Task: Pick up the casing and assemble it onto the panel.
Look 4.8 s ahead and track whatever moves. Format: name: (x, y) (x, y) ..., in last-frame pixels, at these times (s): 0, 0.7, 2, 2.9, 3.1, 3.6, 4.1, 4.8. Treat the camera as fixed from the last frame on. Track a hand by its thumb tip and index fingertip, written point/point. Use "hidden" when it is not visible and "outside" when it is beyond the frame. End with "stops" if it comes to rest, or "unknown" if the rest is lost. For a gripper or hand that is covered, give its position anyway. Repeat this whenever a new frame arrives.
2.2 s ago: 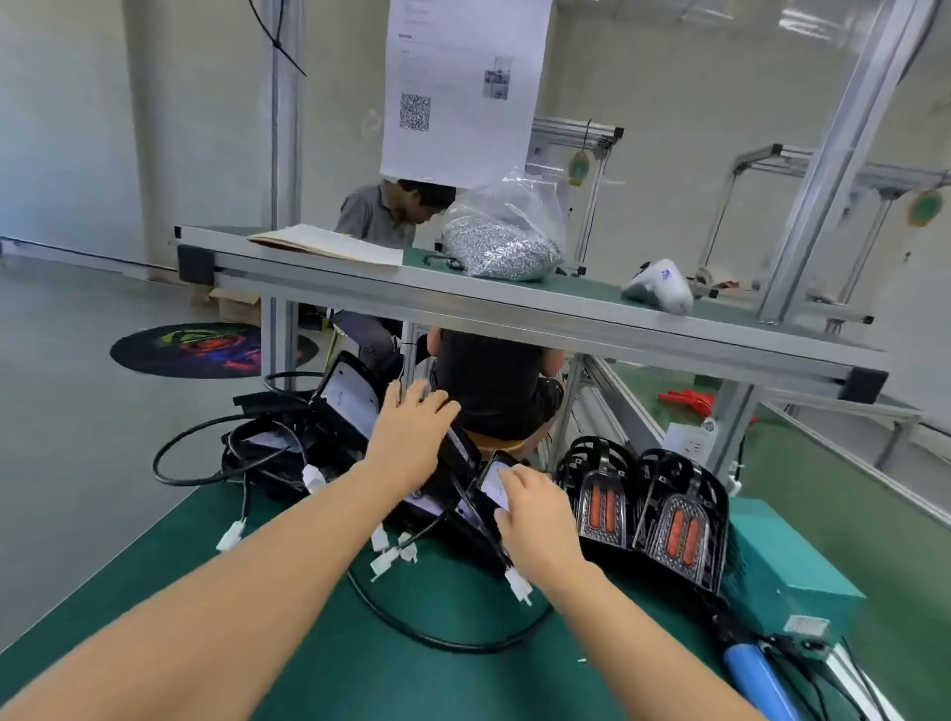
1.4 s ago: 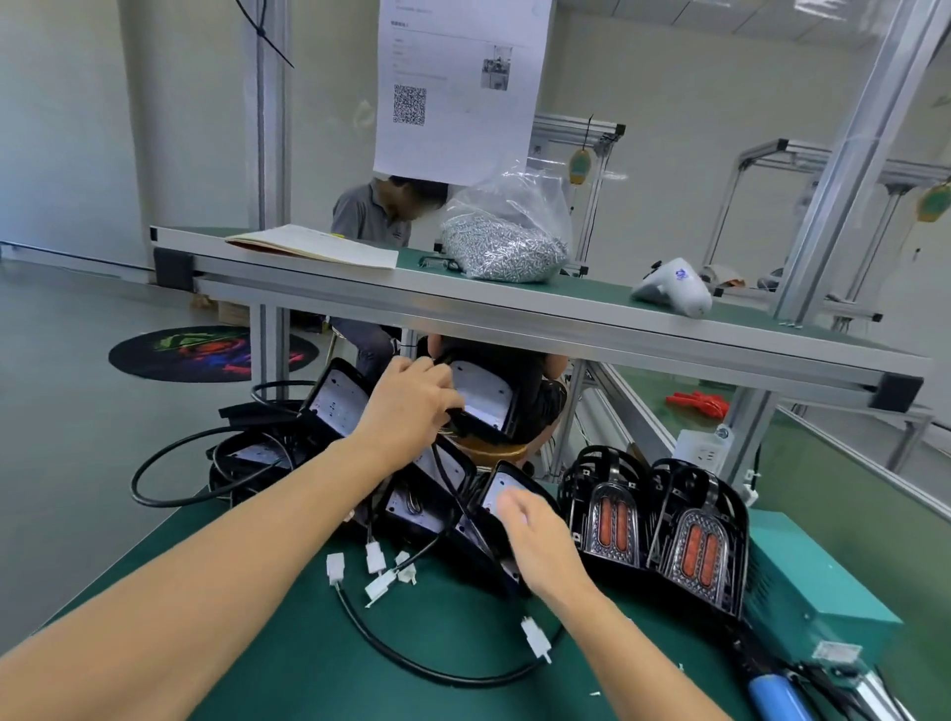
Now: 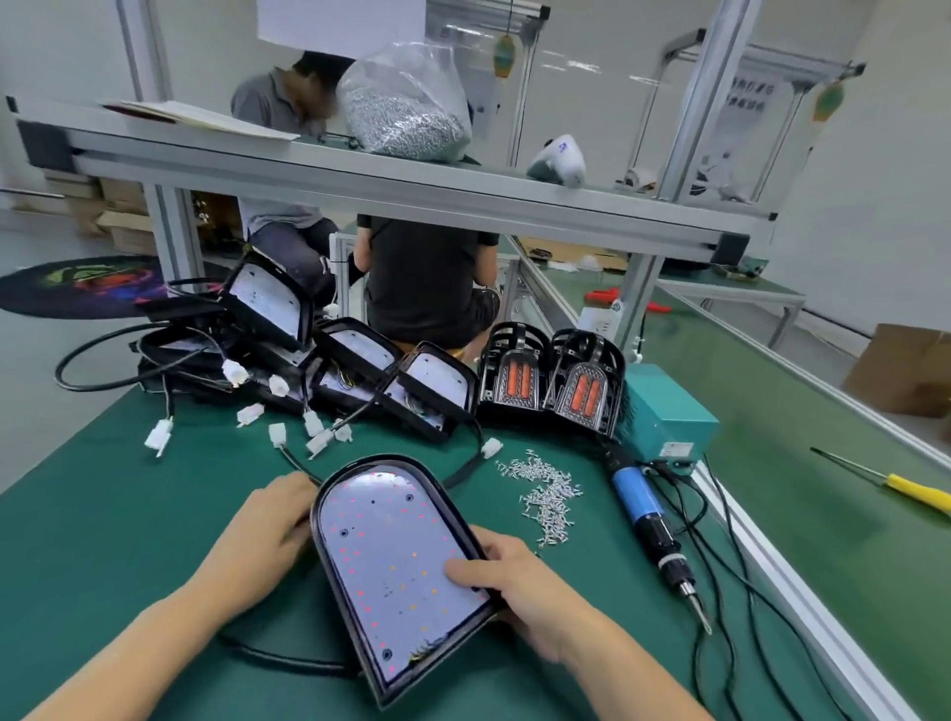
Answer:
black lamp housing with white LED panel and cable: (401, 572) (408, 532) (403, 518) (390, 519) (387, 522) (395, 526) (409, 511) (409, 511)
black casing with two orange strips: (585, 384) (585, 384) (585, 373) (399, 513) (397, 516) (412, 519) (426, 500) (426, 500)
left hand: (308, 520)/(322, 518) (305, 498)/(305, 489) (322, 485)/(329, 503) (337, 456)/(369, 463) (347, 463)/(372, 468) (361, 461)/(358, 470) (500, 455)/(508, 457) (515, 541)/(525, 552)
right hand: (441, 574)/(425, 554) (440, 509)/(436, 504) (556, 396)/(610, 388) (416, 557)/(421, 485) (414, 562)/(422, 495) (424, 537)/(432, 486) (636, 515)/(656, 513) (618, 506)/(645, 499)

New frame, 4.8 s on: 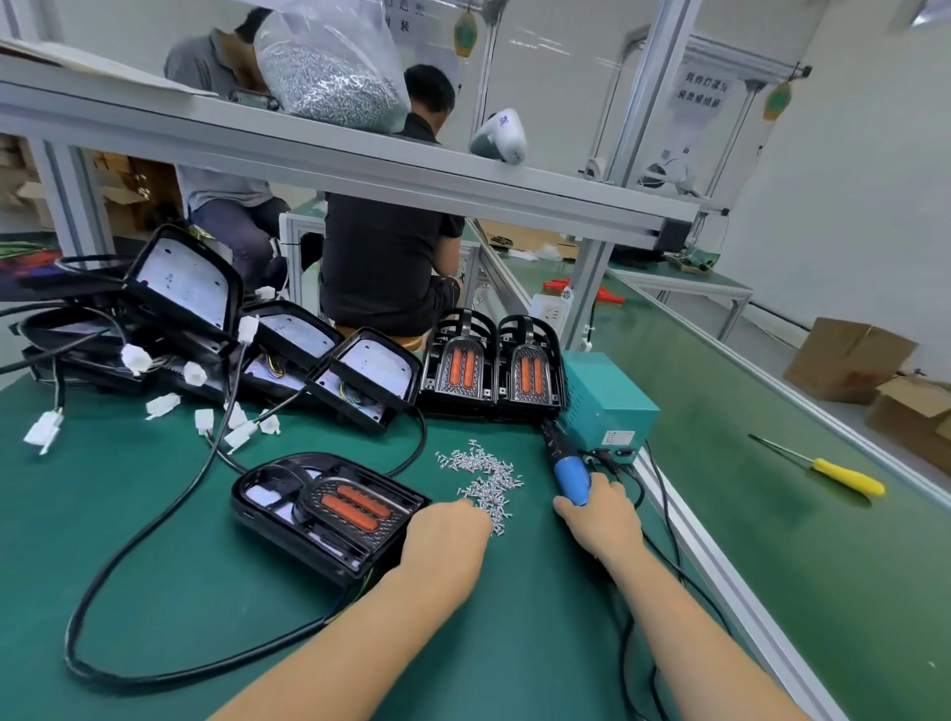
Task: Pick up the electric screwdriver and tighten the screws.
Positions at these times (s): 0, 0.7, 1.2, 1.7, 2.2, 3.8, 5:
black casing with two orange strips: (342, 507) (342, 507) (342, 507) (342, 507) (342, 507) (342, 507) (307, 518)
blue and black electric screwdriver: (575, 483) (618, 418) (561, 348) (530, 333) (537, 340) (520, 390) hidden
left hand: (448, 535)/(459, 546) (424, 419)/(437, 408) (350, 419)/(365, 412) (357, 425)/(374, 416) (364, 429)/(378, 418) (256, 439)/(249, 466) (311, 459)/(301, 458)
right hand: (559, 495)/(586, 488) (587, 429)/(586, 392) (544, 312)/(576, 290) (515, 298)/(550, 273) (518, 305)/(551, 279) (491, 363)/(534, 331) unknown

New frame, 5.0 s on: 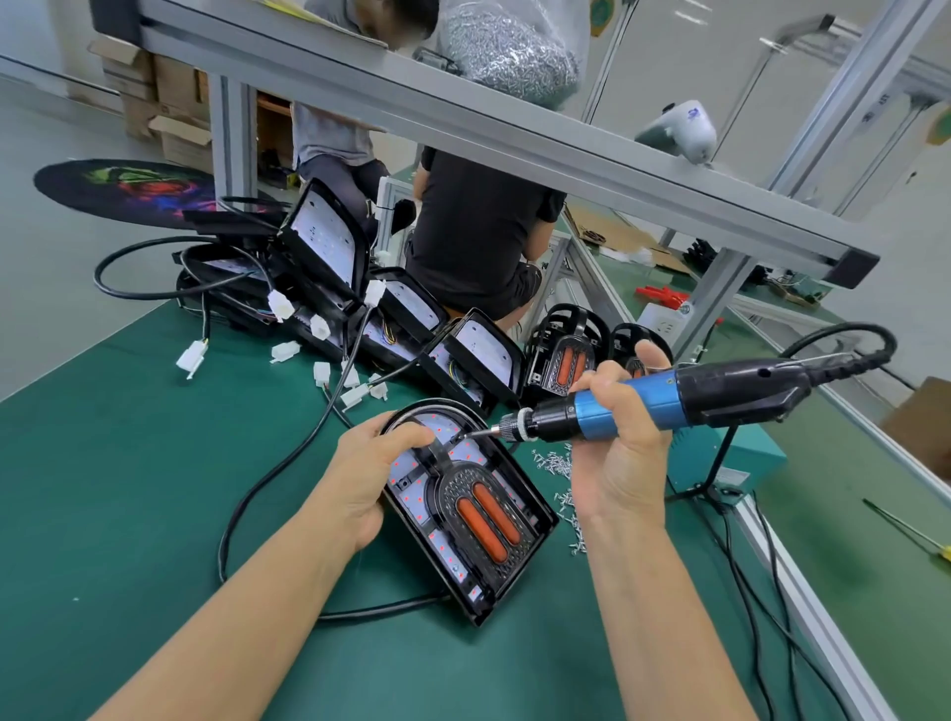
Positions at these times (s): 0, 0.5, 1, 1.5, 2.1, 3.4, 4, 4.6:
black casing with two orange strips: (478, 514) (483, 516) (484, 520) (477, 520) (471, 517) (465, 497) (490, 492) (490, 492)
blue and black electric screwdriver: hidden hidden (623, 403) (607, 404) (586, 398) (695, 443) (788, 539) (805, 532)
left hand: (435, 438)/(433, 437) (437, 439)/(440, 433) (440, 440)/(441, 434) (437, 444)/(439, 437) (420, 447)/(422, 445) (394, 440)/(400, 444) (411, 415)/(411, 392) (552, 508)/(567, 509)

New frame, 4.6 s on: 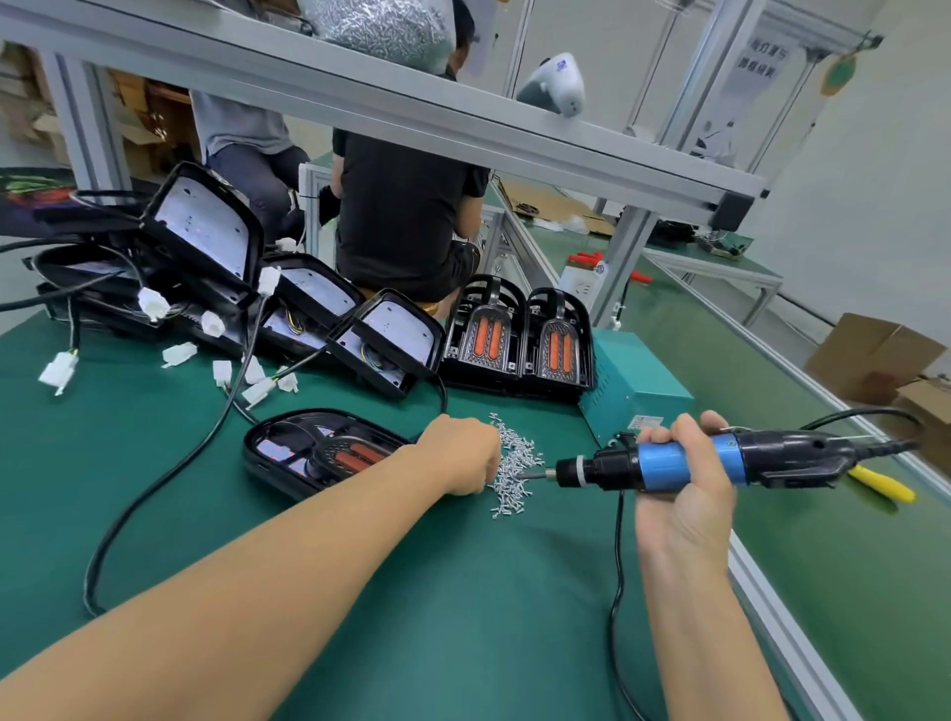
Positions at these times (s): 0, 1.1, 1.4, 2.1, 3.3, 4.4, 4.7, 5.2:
black casing with two orange strips: (345, 455) (345, 455) (345, 455) (345, 455) (365, 468) (360, 453) stops
blue and black electric screwdriver: (688, 462) (681, 426) (626, 399) (586, 401) (569, 418) (647, 526) (647, 526) (669, 492)
small silver screw: hidden (426, 424) (405, 426) (393, 442) hidden hidden hidden hidden
left hand: (473, 477)/(489, 476) (426, 432)/(430, 418) (397, 434)/(409, 422) (379, 435)/(388, 445) (396, 432)/(392, 438) (476, 462)/(481, 451) (467, 451)/(477, 455) (475, 408)/(480, 400)
right hand: (668, 416)/(703, 414) (662, 373)/(699, 373) (606, 348)/(644, 340) (554, 354)/(594, 345) (544, 377)/(581, 365) (632, 483)/(658, 487) (633, 485)/(658, 489) (648, 445)/(680, 449)

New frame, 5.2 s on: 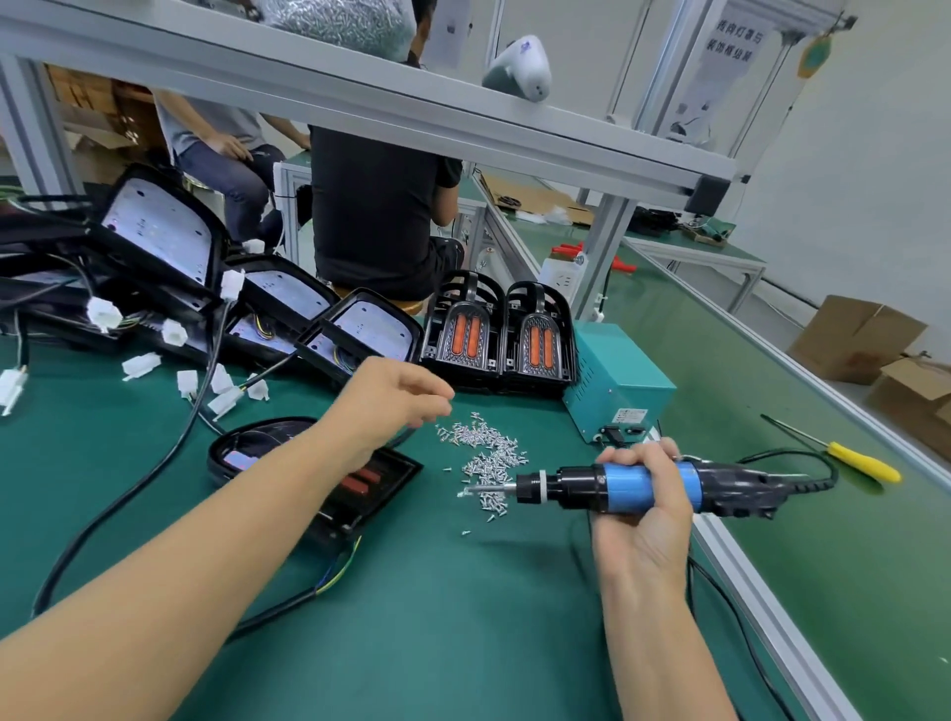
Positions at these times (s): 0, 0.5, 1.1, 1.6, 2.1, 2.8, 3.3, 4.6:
blue and black electric screwdriver: (651, 488) (585, 416) (624, 429) (648, 418) (645, 424) (660, 426) (656, 423) (605, 406)
left hand: (450, 409)/(454, 400) (334, 428)/(334, 418) (412, 444)/(421, 440) (462, 465)/(478, 458) (475, 475)/(490, 461) (476, 474)/(485, 462) (477, 460)/(493, 426) (403, 450)/(409, 435)
right hand: (629, 439)/(661, 443) (562, 376)/(595, 369) (603, 389)/(634, 385) (623, 377)/(660, 371) (622, 382)/(659, 377) (636, 383)/(674, 378) (635, 379)/(671, 375) (580, 359)/(613, 355)

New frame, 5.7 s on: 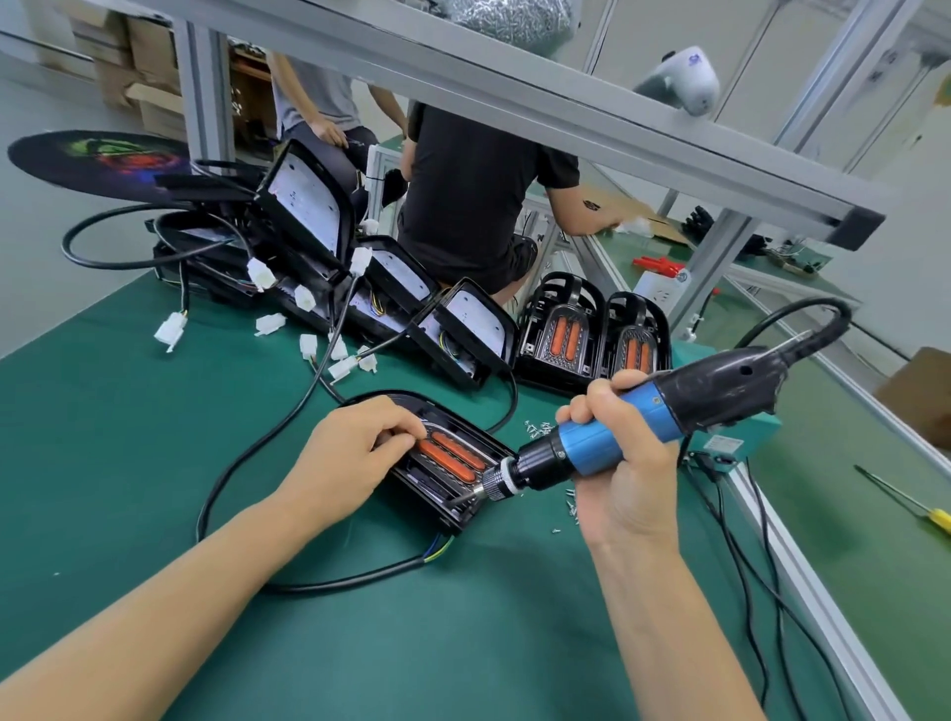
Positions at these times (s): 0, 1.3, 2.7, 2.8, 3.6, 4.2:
black lamp housing with white LED panel and cable: (428, 458) (452, 458) (452, 458) (452, 458) (424, 458) (404, 465)
black casing with two orange strips: (443, 456) (463, 451) (463, 451) (463, 451) (441, 454) (428, 461)
blue and black electric screwdriver: (621, 427) (813, 537) (707, 414) (696, 410) (541, 377) (497, 377)
small silver screw: hidden hidden (467, 423) (459, 420) (367, 438) (354, 447)
left hand: (407, 440)/(428, 440) (537, 463)/(552, 473) (463, 437)/(474, 422) (454, 432)/(467, 416) (355, 421)/(352, 431) (347, 429)/(345, 435)
right hand: (578, 394)/(613, 383) (788, 481)/(837, 486) (683, 354)/(726, 355) (673, 349)/(714, 350) (513, 338)/(550, 323) (464, 346)/(498, 329)

